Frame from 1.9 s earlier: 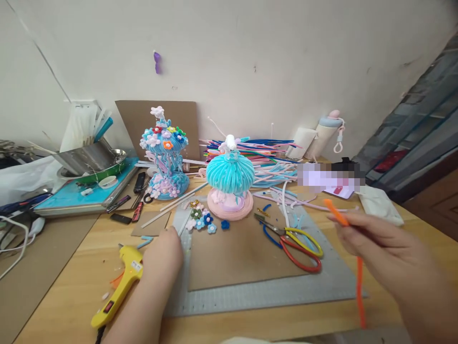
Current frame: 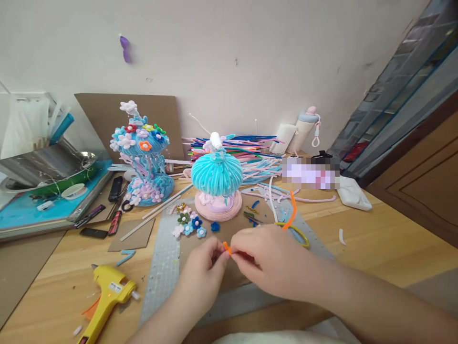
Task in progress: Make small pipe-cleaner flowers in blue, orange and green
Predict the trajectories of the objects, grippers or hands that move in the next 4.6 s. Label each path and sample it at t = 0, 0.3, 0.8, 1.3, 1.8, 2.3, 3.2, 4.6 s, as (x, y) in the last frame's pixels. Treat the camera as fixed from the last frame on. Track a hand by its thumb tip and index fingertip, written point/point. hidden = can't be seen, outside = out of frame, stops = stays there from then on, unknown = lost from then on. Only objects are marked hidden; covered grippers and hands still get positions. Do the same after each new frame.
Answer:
orange pipe cleaner: (230, 250) (233, 252) (240, 271) (232, 250) (240, 268) (233, 248) (230, 244) (235, 263)
translucent hot glue stick: hidden (236, 241) (253, 277) (235, 243) (249, 270) (237, 245) (233, 239) (222, 288)
left hand: (231, 252)/(226, 262) (231, 244)/(223, 256) (246, 274)/(235, 282) (231, 244)/(221, 255) (242, 265)/(233, 277) (231, 248)/(222, 260) (226, 244)/(223, 255) (237, 253)/(233, 256)
right hand: (241, 254)/(246, 263) (246, 260)/(239, 269) (244, 269)/(247, 270) (247, 258)/(237, 260) (244, 259)/(247, 265) (246, 249)/(241, 255) (242, 246)/(235, 248) (236, 258)/(236, 274)

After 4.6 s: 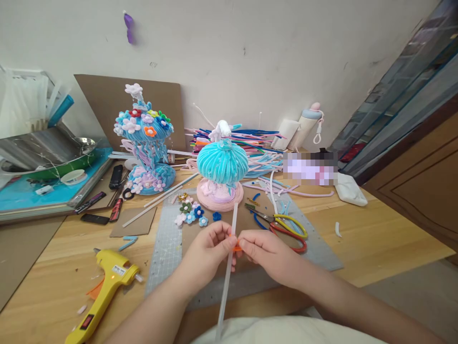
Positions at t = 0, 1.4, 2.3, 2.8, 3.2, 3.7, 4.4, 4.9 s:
orange pipe cleaner: (238, 247) (242, 247) (240, 243) (236, 240) (248, 224) (265, 248) (262, 251) (259, 246)
translucent hot glue stick: (228, 268) (239, 237) (232, 251) (233, 258) (239, 231) (245, 252) (154, 227) (155, 232)
left hand: (242, 237)/(236, 241) (239, 247)/(240, 245) (238, 243)/(237, 240) (239, 242)/(236, 238) (241, 243)/(240, 240) (236, 262)/(231, 275) (168, 232)/(168, 221) (232, 232)/(233, 230)
right hand: (239, 243)/(239, 258) (241, 242)/(245, 248) (240, 243)/(244, 249) (244, 251)/(248, 260) (247, 230)/(247, 237) (251, 244)/(255, 244) (241, 236)/(218, 217) (246, 217)/(234, 225)

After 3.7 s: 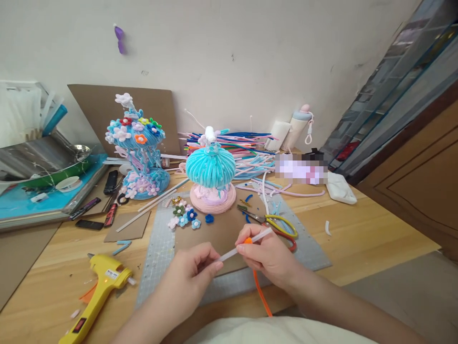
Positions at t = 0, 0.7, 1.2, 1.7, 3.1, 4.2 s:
orange pipe cleaner: (250, 248) (247, 251) (243, 247) (226, 223) (222, 243) (223, 241)
translucent hot glue stick: (230, 253) (144, 231) (145, 238) stops
left hand: (222, 263)/(218, 276) (160, 235)/(160, 225) (218, 234)/(219, 232) (206, 226)/(206, 224) (216, 231)/(218, 235) (217, 237)/(217, 238)
right hand: (237, 246)/(241, 245) (226, 238)/(207, 220) (232, 219)/(222, 228) (246, 220)/(238, 215) (227, 234)/(224, 236) (227, 230)/(226, 229)

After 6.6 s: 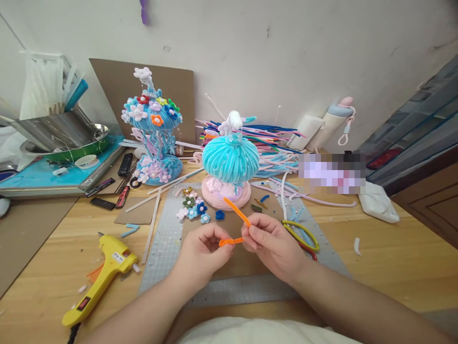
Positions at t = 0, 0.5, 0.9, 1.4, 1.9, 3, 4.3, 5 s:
orange pipe cleaner: (236, 239) (237, 238) (241, 242) (226, 244) (227, 242) (227, 239) (230, 245) (244, 249)
left hand: (236, 244)/(229, 245) (233, 243)/(226, 246) (236, 247)/(228, 246) (238, 251)/(231, 254) (237, 245)/(230, 253) (233, 242)/(228, 247) (238, 249)/(231, 256) (230, 237)/(231, 246)
right hand: (249, 227)/(245, 234) (251, 224)/(248, 230) (279, 230)/(284, 224) (232, 257)/(223, 247) (234, 250)/(236, 254) (235, 248)/(237, 256) (240, 257)/(241, 264) (236, 245)/(232, 247)

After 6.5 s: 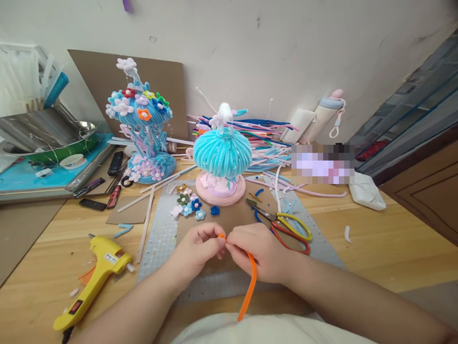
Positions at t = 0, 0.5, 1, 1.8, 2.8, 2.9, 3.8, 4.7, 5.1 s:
orange pipe cleaner: (236, 246) (235, 230) (234, 231) (240, 231) (263, 228) (265, 228) (224, 241) (220, 242) (220, 237)
scissors with red and yellow handles: (284, 225) (284, 225) (283, 226) (296, 290) (292, 278) (294, 274) (276, 219) stops
left hand: (229, 240)/(225, 246) (225, 232)/(223, 240) (227, 234)/(226, 242) (232, 237)/(234, 245) (260, 231)/(253, 238) (263, 228)/(257, 233) (222, 246)/(226, 248) (225, 245)/(230, 244) (226, 237)/(223, 238)
right hand: (231, 248)/(234, 260) (229, 240)/(229, 240) (287, 232)/(288, 231) (277, 297)/(295, 298) (266, 246)/(277, 287) (270, 240)/(282, 282) (231, 237)/(235, 236) (222, 241)/(222, 246) (223, 240)/(223, 242)

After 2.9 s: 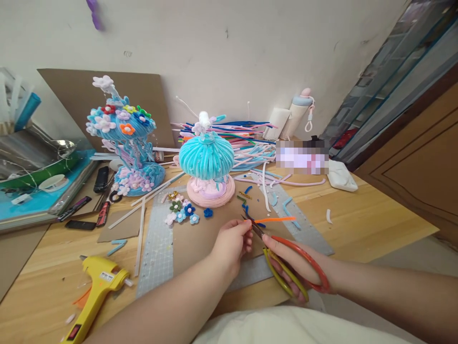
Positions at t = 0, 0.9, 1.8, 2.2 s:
orange pipe cleaner: (255, 222) (219, 239) (215, 242) (214, 236)
scissors with red and yellow handles: (283, 259) (264, 212) stops
left hand: (254, 222)/(249, 228) (217, 245)/(221, 246) (220, 243)/(224, 242) (220, 235)/(217, 238)
right hand: (261, 232)/(275, 269) (224, 235)/(228, 234) (216, 240)/(217, 244) (217, 239)/(218, 241)

